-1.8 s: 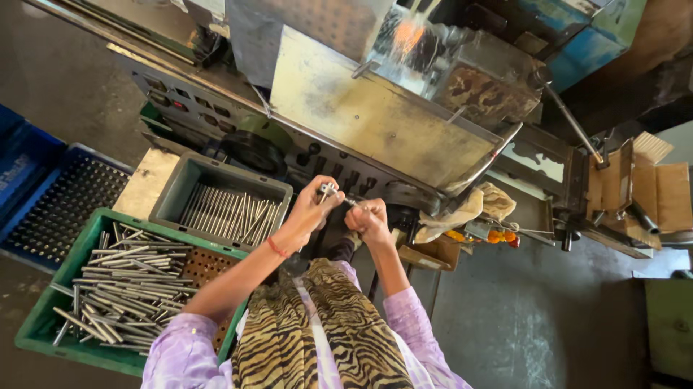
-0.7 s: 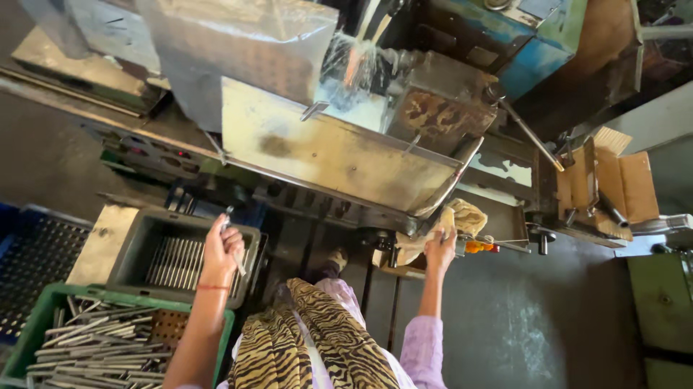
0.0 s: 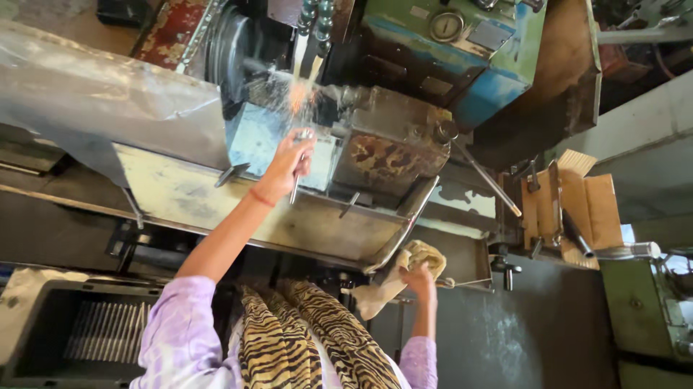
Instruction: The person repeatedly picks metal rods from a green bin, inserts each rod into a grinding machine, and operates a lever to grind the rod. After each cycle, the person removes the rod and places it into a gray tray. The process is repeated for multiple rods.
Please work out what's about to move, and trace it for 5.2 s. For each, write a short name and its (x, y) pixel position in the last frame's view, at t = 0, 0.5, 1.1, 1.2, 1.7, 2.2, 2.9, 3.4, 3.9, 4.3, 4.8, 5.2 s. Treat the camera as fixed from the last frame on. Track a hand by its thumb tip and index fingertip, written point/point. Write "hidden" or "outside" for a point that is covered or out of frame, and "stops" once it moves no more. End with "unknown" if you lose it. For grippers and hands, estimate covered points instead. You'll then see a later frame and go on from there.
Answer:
steel rod: (297, 178) (309, 122) (308, 123) (306, 121) (305, 120) (304, 110) (321, 80) (297, 81) stops
steel rod: hidden hidden hidden hidden hidden (298, 79) (310, 80) (290, 86) (289, 90) (283, 108) (179, 237) (141, 292)
ring-shaped metal drive clamp: (304, 135) hidden hidden hidden hidden hidden (303, 61) (275, 72) (276, 70) (270, 70) (270, 70) hidden
ring-shaped metal drive clamp: hidden hidden hidden hidden hidden (274, 72) (291, 61) (267, 74) (262, 80) (274, 78) (181, 232) (120, 286)
long steel lever: (487, 178) (484, 172) (480, 171) (479, 170) (479, 169) (478, 175) (478, 166) (478, 166) (487, 178) stops
small metal wrench: (350, 204) (350, 204) (350, 204) (350, 204) (350, 204) (350, 204) (350, 204) (350, 204) (350, 204) (350, 204) (357, 200) (275, 220)
left hand: (313, 140)/(309, 136) (309, 69)/(295, 71) (304, 76)/(293, 75) (305, 77)/(294, 75) (301, 77)/(293, 75) (303, 73)/(289, 64) (320, 64)/(304, 54) (296, 66)/(276, 62) (290, 63)/(275, 65) (294, 86)/(291, 95) (195, 225)/(188, 240) (101, 271)/(109, 258)
right hand: (408, 257)/(417, 255) (511, 176)/(513, 190) (515, 181)/(512, 198) (516, 180)/(511, 198) (515, 181)/(511, 198) (509, 187)/(506, 203) (517, 180)/(512, 197) (516, 178)/(512, 195) (526, 210)/(513, 218) (417, 292)/(407, 294) (358, 197)/(373, 198) (278, 213)/(280, 215)

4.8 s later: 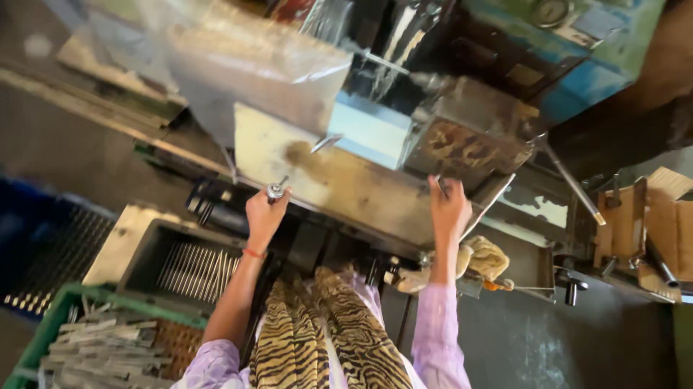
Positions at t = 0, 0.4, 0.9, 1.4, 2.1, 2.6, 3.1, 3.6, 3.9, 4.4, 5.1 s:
steel rod: (274, 196) (236, 239) (220, 268) (228, 278) (252, 276) (237, 257) (224, 266) (193, 280) (196, 306) (200, 275) hidden
ring-shaped metal drive clamp: (276, 191) (221, 231) (208, 267) (217, 270) (229, 276) (199, 266) (227, 260) (197, 274) (204, 296) (199, 270) (301, 276)
small metal wrench: (437, 185) (368, 188) (238, 268) (254, 268) (257, 278) (312, 244) (395, 179) (403, 186) stops
left hand: (289, 187)/(281, 200) (209, 215)/(215, 206) (198, 250)/(202, 240) (191, 262)/(187, 265) (224, 251)/(213, 263) (190, 242)/(190, 252) (244, 259)/(227, 262) (212, 258)/(208, 283) (215, 284)/(199, 304) (212, 264)/(216, 268) outside
right hand: (436, 183)/(449, 187) (363, 186)/(362, 189) (231, 264)/(238, 265) (252, 262)/(259, 262) (248, 272)/(255, 276) (311, 239)/(317, 243) (389, 171)/(395, 171) (244, 263)/(241, 274) (237, 268)/(233, 277) (219, 267)/(221, 260) (319, 290)/(321, 283)

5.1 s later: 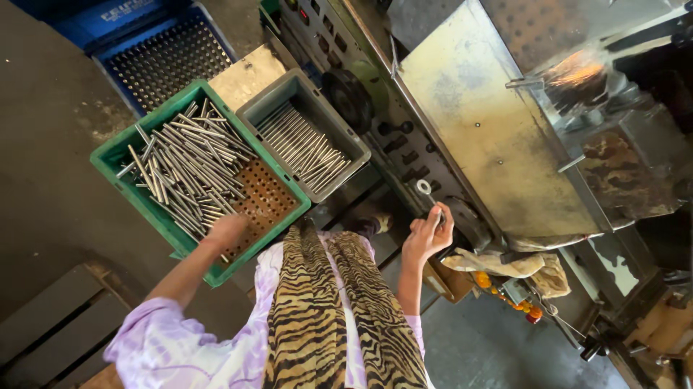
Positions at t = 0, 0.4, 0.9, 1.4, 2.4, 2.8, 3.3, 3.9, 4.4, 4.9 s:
steel rod: hidden hidden (259, 192) (370, 188) (400, 182) (386, 184) (400, 196) (493, 188) (589, 154) (598, 78)
ring-shaped metal drive clamp: (424, 188) (404, 187) (397, 185) (392, 161) (416, 171) (414, 159) (437, 171) (505, 187) (643, 143) (624, 98)
left hand: (247, 225)/(251, 223) (221, 240)/(229, 233) (274, 194)/(272, 187) (383, 171)/(395, 151) (425, 185)/(424, 172) (426, 175)/(420, 168) (447, 181)/(443, 185) (517, 211)/(509, 197) (648, 152)/(647, 154) (633, 47)/(630, 37)
right hand: (436, 208)/(436, 204) (417, 205)/(418, 201) (409, 201)/(412, 196) (410, 183)/(408, 176) (435, 194)/(440, 189) (462, 200)/(459, 195) (443, 205)/(458, 203) (506, 218)/(512, 214) (648, 204)/(649, 215) outside/(692, 288)

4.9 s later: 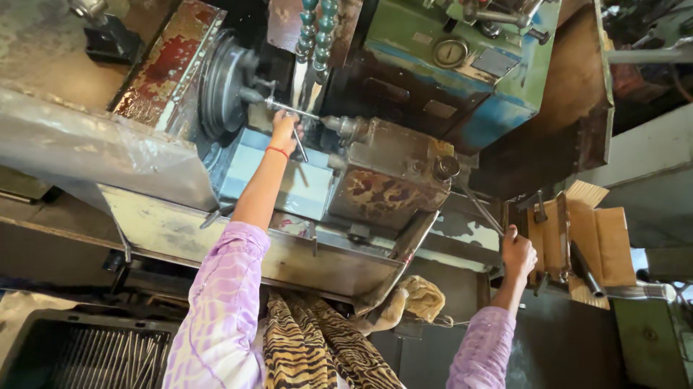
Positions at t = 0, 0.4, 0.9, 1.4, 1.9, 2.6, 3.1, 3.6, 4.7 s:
steel rod: (295, 110) (295, 118) (293, 119) (287, 113) (287, 115) (217, 216) (111, 326) outside hidden
steel rod: (299, 143) (303, 138) (300, 116) (295, 109) (295, 110) (286, 117) (286, 117) hidden hidden
ring-shaped metal drive clamp: (270, 103) (277, 102) (268, 109) (261, 107) (261, 107) (220, 209) (114, 320) outside (166, 362)
ring-shaped metal drive clamp: (311, 162) (296, 134) (280, 106) (271, 101) (271, 101) (248, 114) hidden hidden hidden
left hand: (303, 104)/(297, 96) (303, 104)/(295, 100) (299, 99)/(283, 96) (290, 95)/(273, 93) (289, 95)/(272, 95) (244, 213)/(236, 229) (134, 302)/(125, 328) (62, 384)/outside outside
right hand: (511, 219)/(509, 236) (519, 223)/(515, 236) (524, 224)/(518, 236) (513, 234)/(510, 246) (494, 254)/(522, 249) (413, 329)/(405, 331) (169, 323)/(163, 336) (94, 354)/(98, 365) (180, 368)/(188, 357)

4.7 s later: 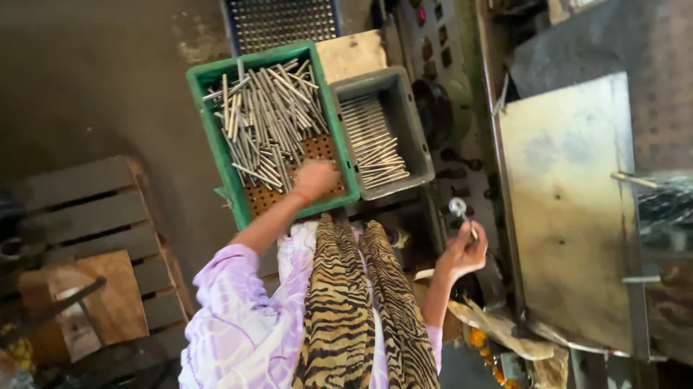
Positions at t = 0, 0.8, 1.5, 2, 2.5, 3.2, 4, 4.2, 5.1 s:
steel rod: hidden (352, 146) (429, 200) (428, 232) (414, 225) (436, 245) (431, 251) (406, 247) (408, 190)
ring-shaped metal drive clamp: (459, 209) (426, 193) (449, 199) (429, 231) (455, 214) (472, 241) (457, 247) (447, 234) (429, 163)
left hand: (337, 171)/(329, 173) (362, 151)/(358, 149) (439, 209)/(455, 187) (426, 243)/(443, 231) (463, 231)/(456, 226) (476, 262)/(476, 254) (466, 261)/(462, 254) (451, 242)/(449, 240) (434, 155)/(418, 167)
right hand: (466, 223)/(471, 222) (434, 210)/(439, 206) (459, 227)/(459, 218) (452, 233)/(430, 236) (458, 239)/(463, 242) (459, 275)/(446, 283) (456, 287)/(453, 301) (446, 266)/(446, 279) (448, 268)/(448, 275)

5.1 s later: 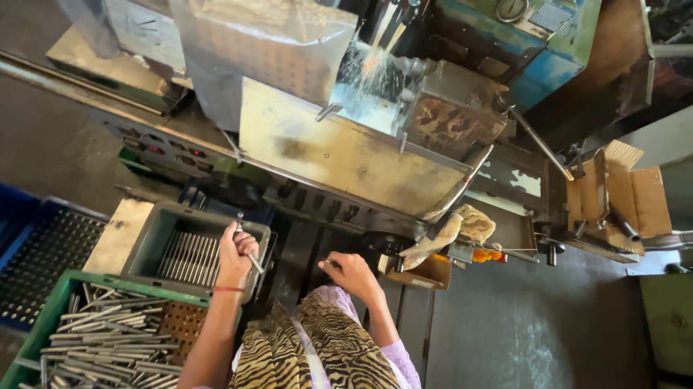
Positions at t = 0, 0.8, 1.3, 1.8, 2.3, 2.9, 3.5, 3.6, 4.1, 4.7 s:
steel rod: hidden hidden hidden hidden hidden (383, 54) (396, 44) (393, 47) (386, 55) (376, 49)
steel rod: (250, 253) (389, 108) (389, 83) (388, 78) (388, 79) (390, 70) (406, 45) (402, 46) (393, 51) (385, 45)
ring-shaped metal drive clamp: (238, 224) (399, 82) hidden hidden hidden hidden (394, 27) (388, 30) (377, 39) (368, 35)
ring-shaped metal drive clamp: hidden hidden hidden hidden hidden (368, 39) (382, 28) (377, 31) (369, 41) (356, 41)
long steel lever: (541, 144) (539, 126) (542, 133) (537, 135) stops
left hand: (234, 217)/(235, 235) (402, 74)/(396, 77) (394, 40)/(376, 41) (394, 35)/(390, 37) (393, 41)/(387, 36) (393, 43)/(377, 38) (407, 29)/(393, 23) (404, 32)/(388, 27) (396, 36)/(379, 33) (389, 31)/(364, 28)
right hand: (321, 264)/(331, 266) (560, 137)/(565, 148) (571, 139)/(566, 159) (573, 146)/(568, 165) (574, 146)/(569, 165) (573, 150)/(567, 169) (576, 145)/(570, 163) (576, 145)/(570, 163) (576, 146)/(571, 163) (572, 149)/(566, 165)

